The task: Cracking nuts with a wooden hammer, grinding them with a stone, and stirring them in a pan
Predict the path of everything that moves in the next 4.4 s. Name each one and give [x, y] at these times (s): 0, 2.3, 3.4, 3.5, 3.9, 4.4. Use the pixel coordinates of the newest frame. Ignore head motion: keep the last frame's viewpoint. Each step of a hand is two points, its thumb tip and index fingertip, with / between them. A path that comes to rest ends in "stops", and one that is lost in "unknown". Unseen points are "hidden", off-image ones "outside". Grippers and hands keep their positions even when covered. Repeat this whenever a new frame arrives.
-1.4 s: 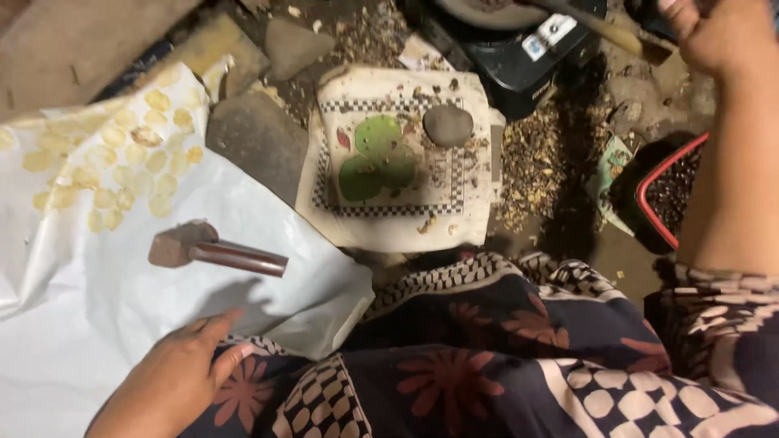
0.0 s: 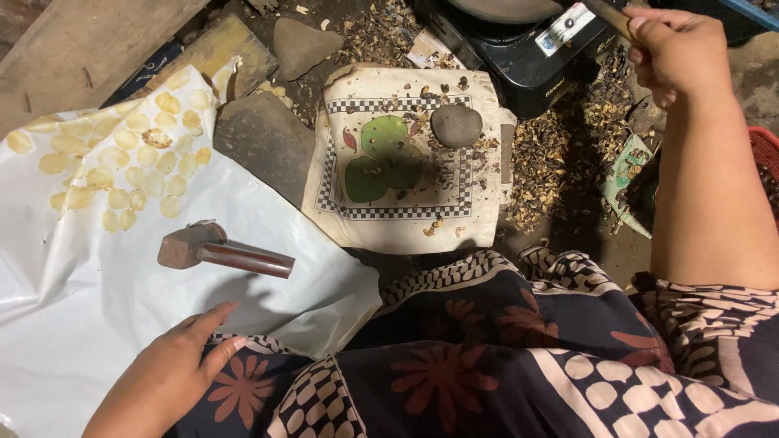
round grey stone: [456, 125] [456, 125] [457, 152] [455, 155] [444, 147] [432, 153]
left hand: [240, 341]/[235, 302] [430, 67]/[444, 65] [415, 166]/[423, 150] [422, 164]/[425, 152] [425, 165]/[425, 159] [407, 169]/[405, 157]
right hand: [638, 19]/[624, 12] outside/[457, 5] [452, 165]/[455, 137] [454, 164]/[453, 136] [439, 158]/[437, 131] [425, 167]/[425, 139]

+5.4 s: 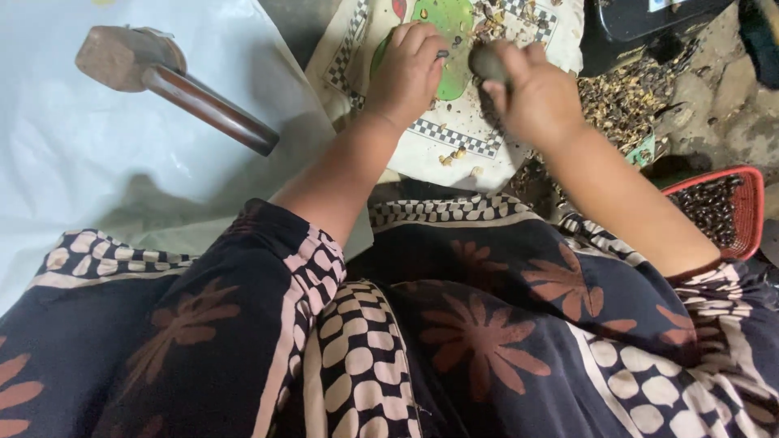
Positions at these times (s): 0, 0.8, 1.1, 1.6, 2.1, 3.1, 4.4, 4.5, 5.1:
round grey stone: [491, 63] [492, 48] [487, 65] [468, 41] [464, 43] [484, 51] [454, 44] [472, 42] [459, 47]
left hand: [437, 57]/[446, 43] [436, 70]/[437, 41] [457, 64]/[460, 46] [428, 60]/[427, 40] [439, 60]/[437, 30] [448, 49]/[442, 40] [431, 57]/[426, 46] [445, 63]/[435, 49] [428, 53]/[433, 16]
right hand: [485, 76]/[491, 45] [487, 58]/[499, 27] [483, 74]/[498, 44] [467, 58]/[474, 21] [459, 62]/[467, 23] [477, 64]/[495, 37] [452, 71]/[463, 31] [465, 57]/[479, 23] [455, 62]/[465, 32]

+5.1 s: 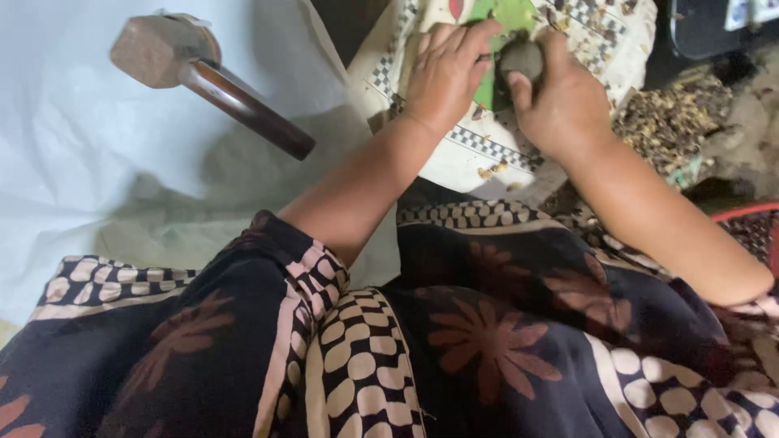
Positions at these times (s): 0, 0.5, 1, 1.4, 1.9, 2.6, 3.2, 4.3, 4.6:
round grey stone: [521, 62] [515, 42] [492, 46] outside [503, 44] outside outside stops
left hand: [481, 62]/[495, 25] [488, 87]/[454, 15] [486, 104]/[447, 12] [492, 97]/[452, 11] [492, 99]/[450, 12] [485, 97]/[452, 18] [484, 67]/[489, 70] [514, 77]/[501, 92] [507, 72]/[495, 83]
right hand: [514, 79]/[529, 47] [514, 54]/[533, 22] [491, 73]/[494, 39] outside [512, 58]/[516, 21] [535, 24]/outside [538, 104]/[532, 104] [543, 104]/[535, 101] [518, 161]/[511, 160]

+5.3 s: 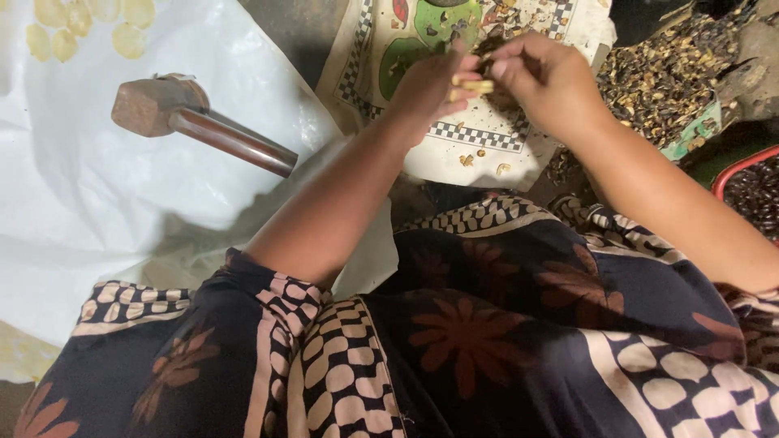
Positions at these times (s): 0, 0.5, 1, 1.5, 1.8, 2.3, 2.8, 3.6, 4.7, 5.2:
hammer with dark wooden handle: [187, 119] [187, 119] [187, 119] [187, 119] [187, 119] [187, 119] [187, 119] [187, 119] [187, 119] [233, 75]
left hand: [458, 46]/[480, 60] [483, 92]/[487, 77] [453, 87]/[465, 71] [500, 77]/[495, 82] [450, 36]/[429, 61] [422, 41]/[428, 58] [414, 50]/[422, 50] [441, 62]/[450, 56] unknown
right hand: [503, 66]/[502, 70] [490, 75]/[493, 95] [497, 52]/[494, 42] [496, 63]/[500, 90] [519, 40]/[553, 78] [452, 75]/[444, 61] [461, 32]/[457, 36] [472, 68]/[471, 68] [229, 159]/[228, 109] [225, 90]/[246, 64]

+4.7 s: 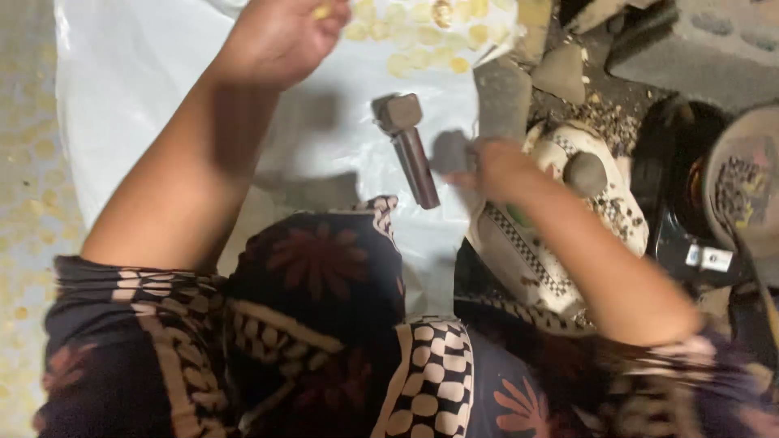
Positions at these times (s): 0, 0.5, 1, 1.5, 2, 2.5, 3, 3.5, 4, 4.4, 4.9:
hammer with dark wooden handle: [405, 136] [464, 136] [464, 98] [459, 72] [445, 88] [443, 80] [446, 29] [394, 71] [389, 25] [379, 62] [384, 55]
handful of pale shelled nut kernels: hidden hidden hidden [415, 87] hidden hidden hidden [330, 82] hidden hidden hidden
right hand: [447, 178]/[454, 151] [451, 138]/[470, 136] [451, 102]/[473, 104] [447, 75]/[461, 78] [427, 98]/[451, 95] [440, 95]/[454, 97] [422, 39]/[434, 59] [388, 84]/[402, 85] [381, 36]/[394, 50] [374, 68]/[395, 55] [376, 66]/[394, 62]

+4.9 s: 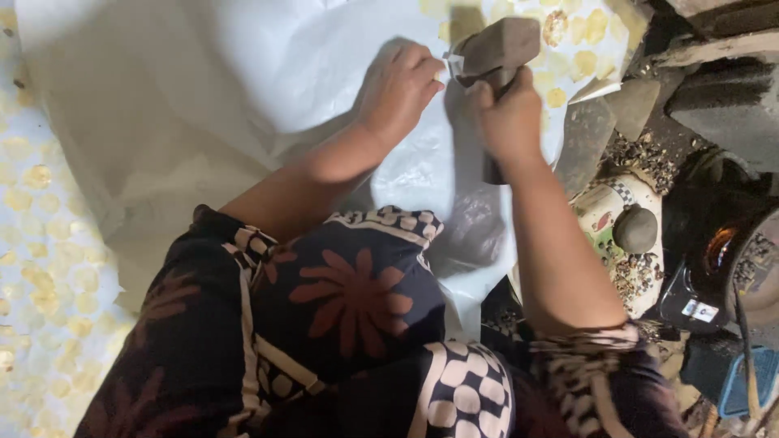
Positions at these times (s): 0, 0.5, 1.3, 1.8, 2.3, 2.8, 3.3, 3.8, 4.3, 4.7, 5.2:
hammer with dark wooden handle: [499, 71] [520, 88] [516, 59] [462, 67] [466, 74] [484, 140] stops
spatula with wooden handle: [744, 343] [744, 343] [744, 343] [744, 343] [744, 343] [744, 343] [751, 344] [759, 344] [753, 339] [760, 347] [773, 367]
left hand: [440, 84]/[441, 58] [408, 82]/[433, 61] [417, 59]/[432, 33] [382, 62]/[396, 38] [381, 66]/[399, 41] [400, 70]/[419, 52] [354, 188]/[373, 184] [499, 314]/[481, 270] [524, 322]/[498, 286] [532, 326]/[508, 294] [537, 321]/[503, 285]
right hand: [485, 83]/[505, 81] [512, 105]/[534, 74] [498, 73]/[507, 76] [455, 84]/[479, 75] [456, 102]/[480, 98] [584, 213]/[592, 204] [748, 374]/[748, 378] [754, 365]/[748, 352] [752, 351]/[753, 339] [755, 360]/[756, 349] [769, 373]/[773, 370]

